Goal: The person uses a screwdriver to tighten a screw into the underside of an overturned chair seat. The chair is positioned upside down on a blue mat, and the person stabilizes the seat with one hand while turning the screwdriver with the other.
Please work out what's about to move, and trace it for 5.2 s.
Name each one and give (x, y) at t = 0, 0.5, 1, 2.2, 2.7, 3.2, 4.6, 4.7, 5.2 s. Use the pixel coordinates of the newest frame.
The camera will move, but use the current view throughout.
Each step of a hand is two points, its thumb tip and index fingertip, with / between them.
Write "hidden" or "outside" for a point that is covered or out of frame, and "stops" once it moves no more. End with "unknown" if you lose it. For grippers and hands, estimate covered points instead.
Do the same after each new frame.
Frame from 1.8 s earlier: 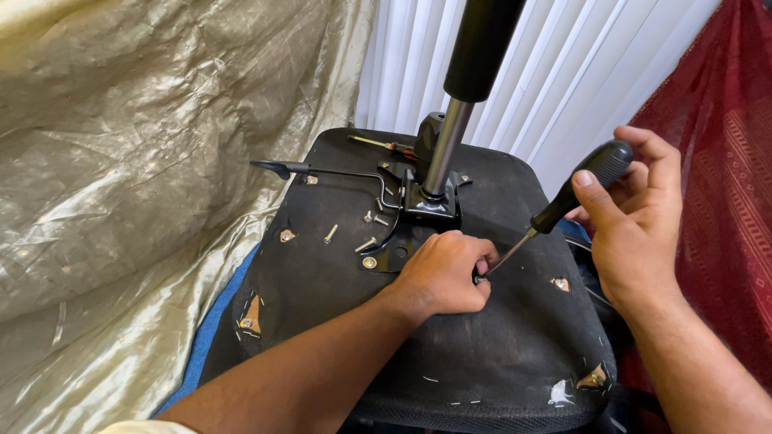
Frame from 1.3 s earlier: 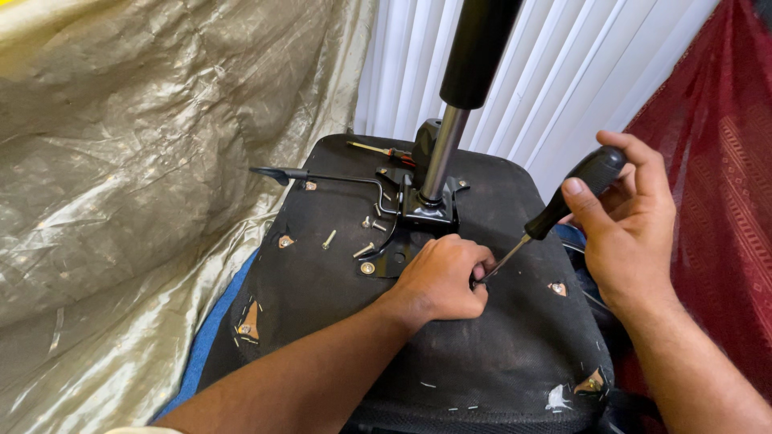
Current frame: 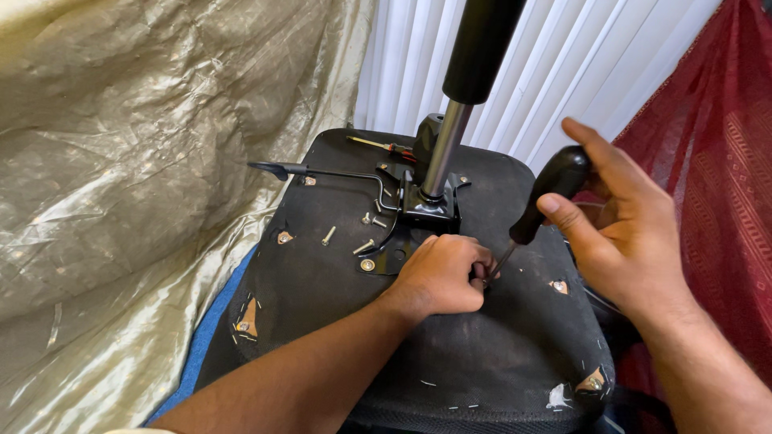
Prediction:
left hand: (471, 285)/(488, 278) (473, 282)/(491, 277) (479, 285)/(493, 276) (482, 278)/(502, 267) (477, 276)/(495, 273) (485, 281)/(495, 271) stops
right hand: (543, 200)/(567, 127) (553, 191)/(578, 126) (547, 193)/(574, 127) (565, 188)/(586, 125) (524, 210)/(534, 175) (555, 195)/(556, 157) (561, 192)/(561, 149) (566, 189)/(561, 150) (548, 196)/(543, 167)

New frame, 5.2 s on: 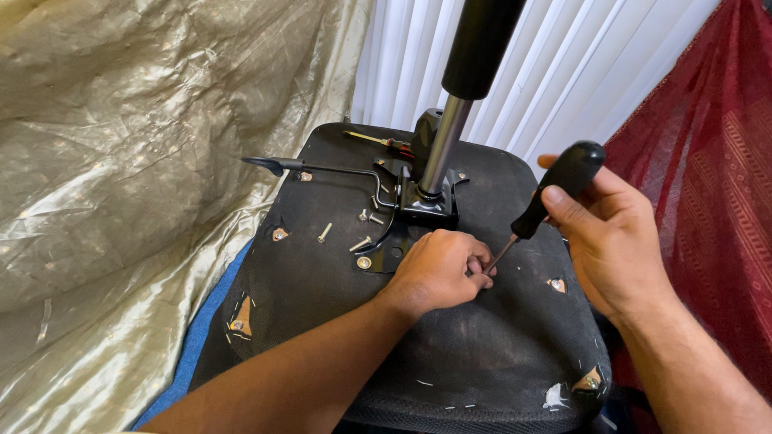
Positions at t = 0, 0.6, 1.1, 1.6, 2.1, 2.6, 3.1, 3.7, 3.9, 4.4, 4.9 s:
left hand: (485, 283)/(488, 273) (481, 280)/(493, 272) (481, 282)/(496, 272) (486, 278)/(495, 272) (485, 277)/(495, 270) (486, 282)/(491, 270) (490, 279)/(492, 268) (491, 267)/(502, 253) (492, 268)/(499, 254) (495, 272)/(497, 255) (493, 259)/(502, 241)
right hand: (547, 194)/(543, 165) (576, 181)/(552, 152) (573, 179)/(559, 152) (545, 192)/(563, 150) (572, 180)/(566, 146) (552, 193)/(581, 150) (550, 196)/(553, 162) (548, 198)/(563, 149) (550, 192)/(547, 161) (547, 192)/(557, 155) (557, 187)/(561, 147)

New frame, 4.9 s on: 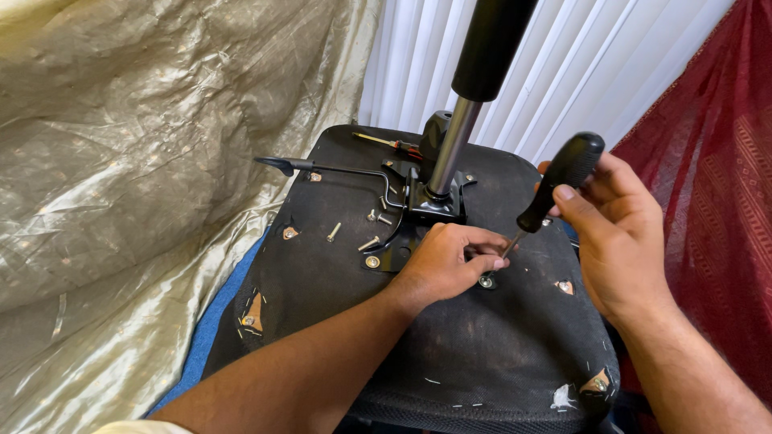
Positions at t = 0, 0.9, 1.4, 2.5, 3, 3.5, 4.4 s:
black-handled screwdriver: (551, 192) (563, 205) (552, 195) (561, 201) (553, 201) stops
left hand: (499, 261)/(508, 243) (499, 273)/(505, 258) (493, 270)/(507, 261) (500, 276)/(502, 265) (494, 270)/(506, 260) (497, 272)/(499, 261) (497, 269)/(511, 255)
right hand: (563, 190)/(567, 150) (553, 197)/(561, 159) (576, 184)/(569, 151) (564, 190)/(562, 164) (573, 192)/(560, 157) (562, 191)/(566, 158) (552, 192)/(544, 173)

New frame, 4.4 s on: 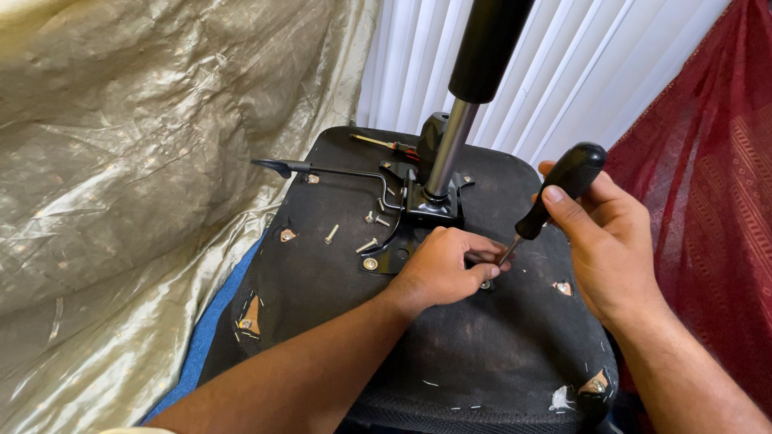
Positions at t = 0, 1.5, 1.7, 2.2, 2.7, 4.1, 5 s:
black-handled screwdriver: (551, 199) (556, 206) (558, 205) (555, 199) (536, 193) (559, 206) (535, 197)
right hand: (550, 192)/(542, 173) (534, 210)/(538, 184) (538, 210)/(546, 171) (551, 204)/(546, 167) (551, 197)/(538, 176) (542, 208)/(546, 178) (540, 208)/(534, 181)

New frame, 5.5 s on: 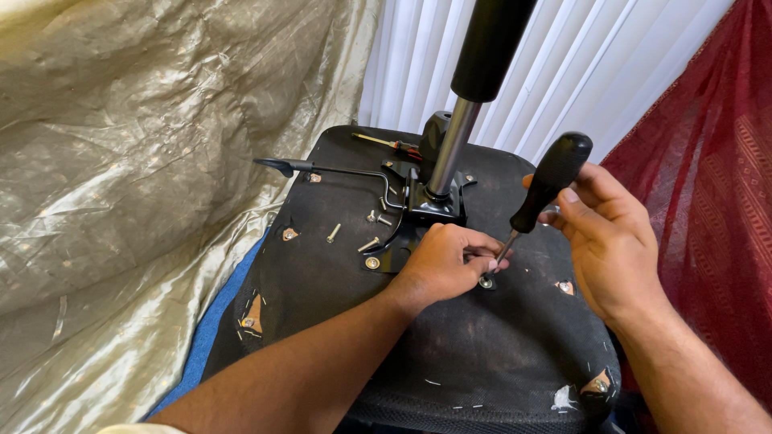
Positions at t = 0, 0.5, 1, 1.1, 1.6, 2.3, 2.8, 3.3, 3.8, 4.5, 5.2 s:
left hand: (490, 261)/(505, 253) (497, 263)/(505, 252) (505, 270)/(505, 255) (504, 273)/(504, 257) (501, 273)/(504, 260) (500, 277)/(502, 257) (498, 271)/(503, 258) (495, 276)/(506, 263) (499, 280)/(504, 265) (493, 275)/(500, 264) (498, 272)/(500, 260)
right hand: (567, 190)/(548, 170) (552, 200)/(552, 163) (562, 192)/(554, 162) (557, 191)/(553, 160) (570, 187)/(553, 167) (564, 189)/(562, 163) (565, 190)/(551, 165) (548, 202)/(547, 174) (561, 195)/(559, 163) (550, 184)/(547, 161) (560, 176)/(549, 158)

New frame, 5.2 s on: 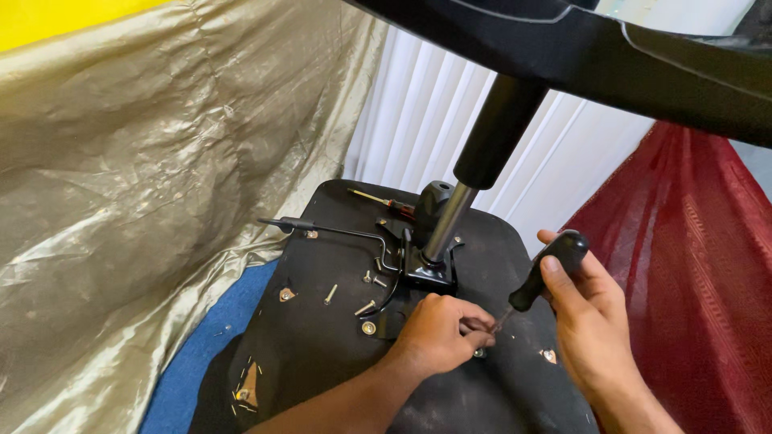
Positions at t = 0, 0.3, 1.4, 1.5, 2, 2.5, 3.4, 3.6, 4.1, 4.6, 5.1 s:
black-handled screwdriver: (539, 276) (531, 274) (542, 283) (535, 283) (532, 280) (528, 278) (537, 279) (538, 281) (540, 283) (549, 291) (537, 279)
right hand: (551, 259)/(540, 235) (567, 258)/(537, 233) (535, 284)/(534, 253) (533, 288)/(534, 250) (533, 291)/(529, 262) (549, 280)/(532, 253) (550, 283)/(549, 241) (541, 284)/(541, 246) (558, 283)/(562, 236) (551, 277)/(549, 243) (561, 275)/(554, 238)

